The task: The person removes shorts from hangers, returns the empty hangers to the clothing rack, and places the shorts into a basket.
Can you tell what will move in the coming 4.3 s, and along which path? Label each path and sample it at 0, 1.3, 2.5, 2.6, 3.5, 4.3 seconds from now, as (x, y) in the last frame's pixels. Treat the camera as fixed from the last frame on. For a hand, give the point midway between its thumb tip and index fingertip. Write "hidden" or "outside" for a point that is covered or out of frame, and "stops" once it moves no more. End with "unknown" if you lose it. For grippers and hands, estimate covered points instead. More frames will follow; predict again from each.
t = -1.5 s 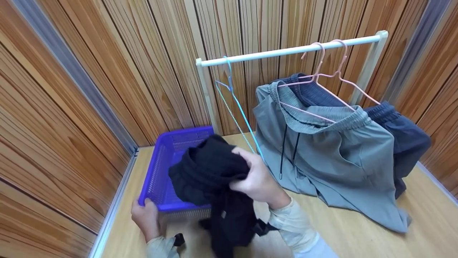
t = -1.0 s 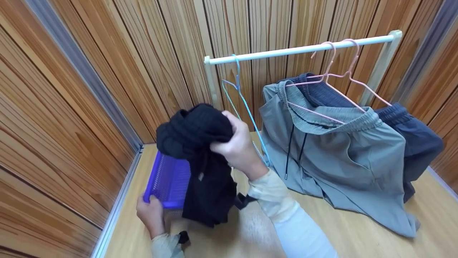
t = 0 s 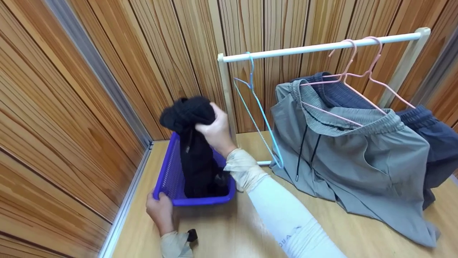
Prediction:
black shorts: (196, 147) (205, 171) stops
right hand: (200, 116) (210, 159) (214, 160) (216, 160) (245, 168) (331, 151)

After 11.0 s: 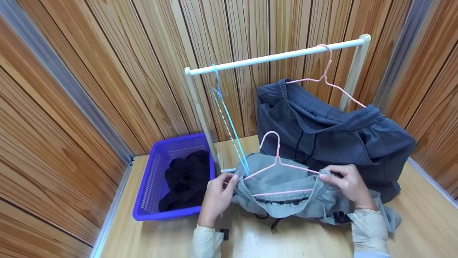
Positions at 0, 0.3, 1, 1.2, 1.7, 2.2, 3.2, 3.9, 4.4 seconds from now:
light gray shorts: (288, 193) (287, 195) (288, 202) (286, 204) (286, 207) (286, 207) (288, 207) (292, 203) (291, 202)
pink wire hanger: (278, 176) (276, 178) (270, 188) (267, 190) (265, 191) (264, 193) (261, 190) (259, 186) (258, 186)
left hand: (241, 178) (244, 184) (247, 195) (245, 197) (246, 197) (252, 193) (250, 191) (246, 189) (245, 187)
right hand: (325, 176) (322, 177) (315, 183) (311, 185) (309, 186) (306, 185) (313, 173) (328, 166) (332, 165)

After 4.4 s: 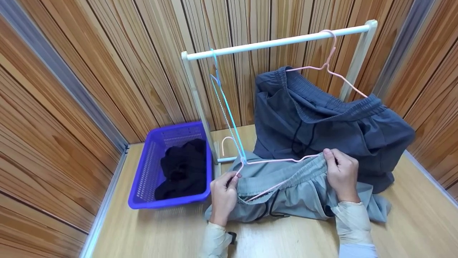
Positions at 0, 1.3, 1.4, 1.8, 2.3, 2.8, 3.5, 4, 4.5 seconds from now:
right hand: (330, 155) (323, 162) (321, 162) (317, 160) (320, 152) (291, 165) (290, 168) (297, 165) (303, 165)

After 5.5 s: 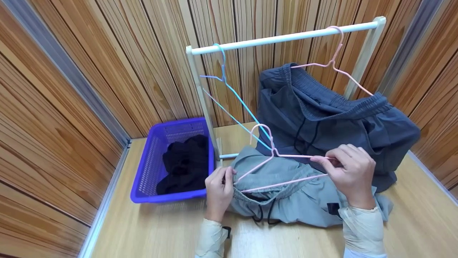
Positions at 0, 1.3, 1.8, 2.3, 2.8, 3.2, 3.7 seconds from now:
pink wire hanger: (278, 168) (298, 166) (309, 166) (316, 145) (332, 125) (334, 114) (318, 100)
left hand: (236, 171) (231, 169) (230, 169) (236, 170) (239, 169) (236, 159) (219, 129)
right hand: (324, 159) (347, 159) (358, 156) (366, 150) (376, 143) (373, 139) (364, 123)

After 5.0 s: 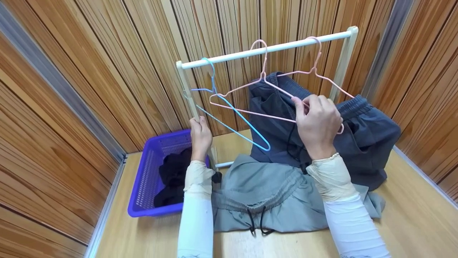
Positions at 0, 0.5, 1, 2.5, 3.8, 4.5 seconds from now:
pink wire hanger: (263, 95) (256, 99) (242, 101) (239, 102) (244, 108) (244, 108)
left hand: (205, 119) (206, 120) (206, 120) (206, 120) (141, 190) (138, 194)
right hand: (303, 102) (292, 108) (278, 110) (279, 121) (248, 196) (248, 199)

